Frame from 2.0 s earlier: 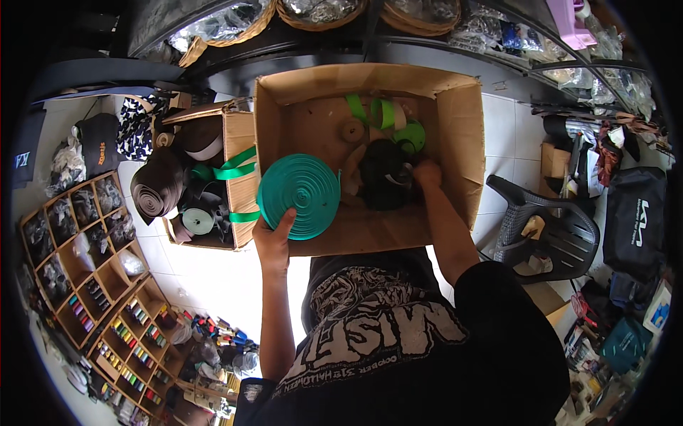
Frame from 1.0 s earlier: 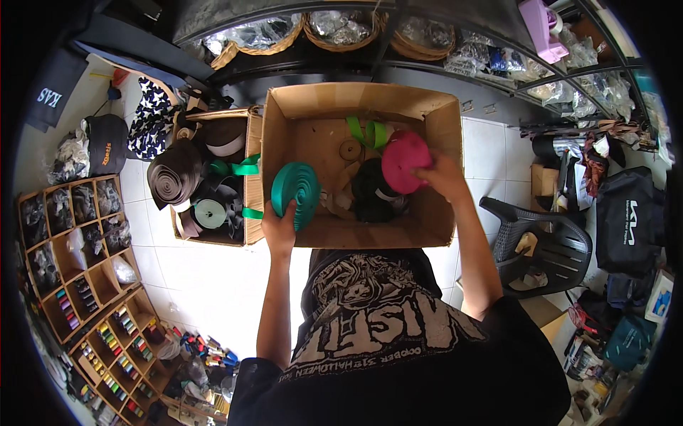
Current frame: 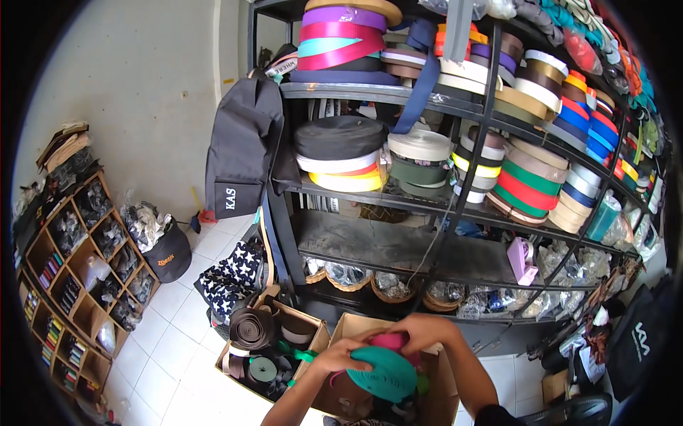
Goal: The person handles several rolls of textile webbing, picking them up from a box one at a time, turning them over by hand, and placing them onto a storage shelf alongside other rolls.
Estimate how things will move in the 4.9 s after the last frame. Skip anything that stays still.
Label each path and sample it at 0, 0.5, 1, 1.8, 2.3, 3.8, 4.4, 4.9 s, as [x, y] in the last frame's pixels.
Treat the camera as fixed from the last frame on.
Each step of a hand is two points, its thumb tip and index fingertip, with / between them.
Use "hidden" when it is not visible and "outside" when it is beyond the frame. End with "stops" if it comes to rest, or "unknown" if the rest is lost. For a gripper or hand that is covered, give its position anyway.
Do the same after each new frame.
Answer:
teal webbing roll: [382, 373] [374, 335] [397, 288] [464, 167] [512, 150] [504, 136] stops
pink webbing roll: [388, 343] [382, 348] [376, 353] [351, 344] [368, 345] [364, 348] [375, 351] [375, 351]
left hand: [368, 371]/[378, 357] [355, 333]/[362, 323] [352, 346]/[353, 335] [331, 345]/[329, 337] [349, 347]/[347, 343] [345, 349]/[344, 342] [357, 351]/[357, 344] [356, 351]/[356, 345]
right hand: [402, 353]/[386, 334] [399, 327]/[399, 307] [432, 274]/[423, 272] [495, 164]/[489, 163] [533, 151]/[529, 149] [508, 132]/[517, 130] [511, 135]/[512, 134] [522, 140]/[521, 140]

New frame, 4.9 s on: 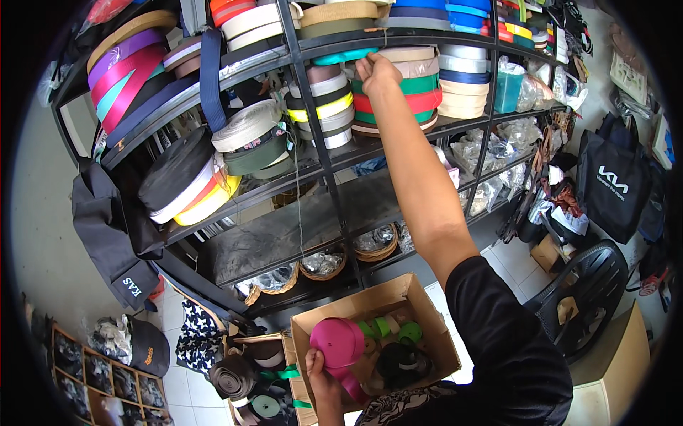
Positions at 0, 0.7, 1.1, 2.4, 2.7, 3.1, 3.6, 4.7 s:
pink webbing roll: [337, 343] [316, 316] [307, 288] [335, 331] [328, 337] [286, 339] [246, 313] [232, 324]
left hand: [319, 353]/[317, 347] [301, 329]/[279, 314] [284, 312]/[248, 286] [329, 333]/[317, 305] [335, 329]/[326, 310] [269, 324]/[263, 305] [190, 320]/[190, 295] [221, 357]/[206, 320]
right hand: [370, 53]/[370, 53] [334, 278]/[314, 247] [319, 358]/[299, 324] [362, 330]/[324, 288] [351, 338]/[305, 285] [365, 320]/[320, 282] [321, 367]/[268, 304] [318, 363]/[290, 341]

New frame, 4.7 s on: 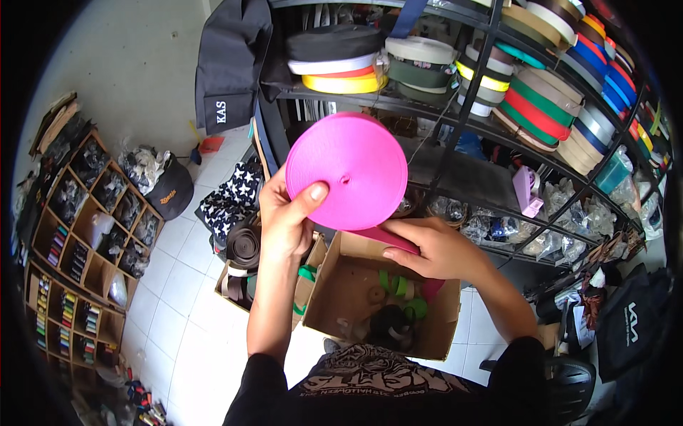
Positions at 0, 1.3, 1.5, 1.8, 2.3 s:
pink webbing roll: [347, 173] [385, 258] [390, 256] [388, 251] [305, 200]
left hand: [325, 189]/[322, 156] [379, 243]/[378, 220] [384, 241]/[380, 220] [390, 244]/[380, 218] [257, 186]/[270, 167]
right hand: [389, 255]/[376, 223] [424, 285]/[404, 223] [411, 263]/[408, 231] [414, 259]/[407, 223] [449, 260]/[430, 240]

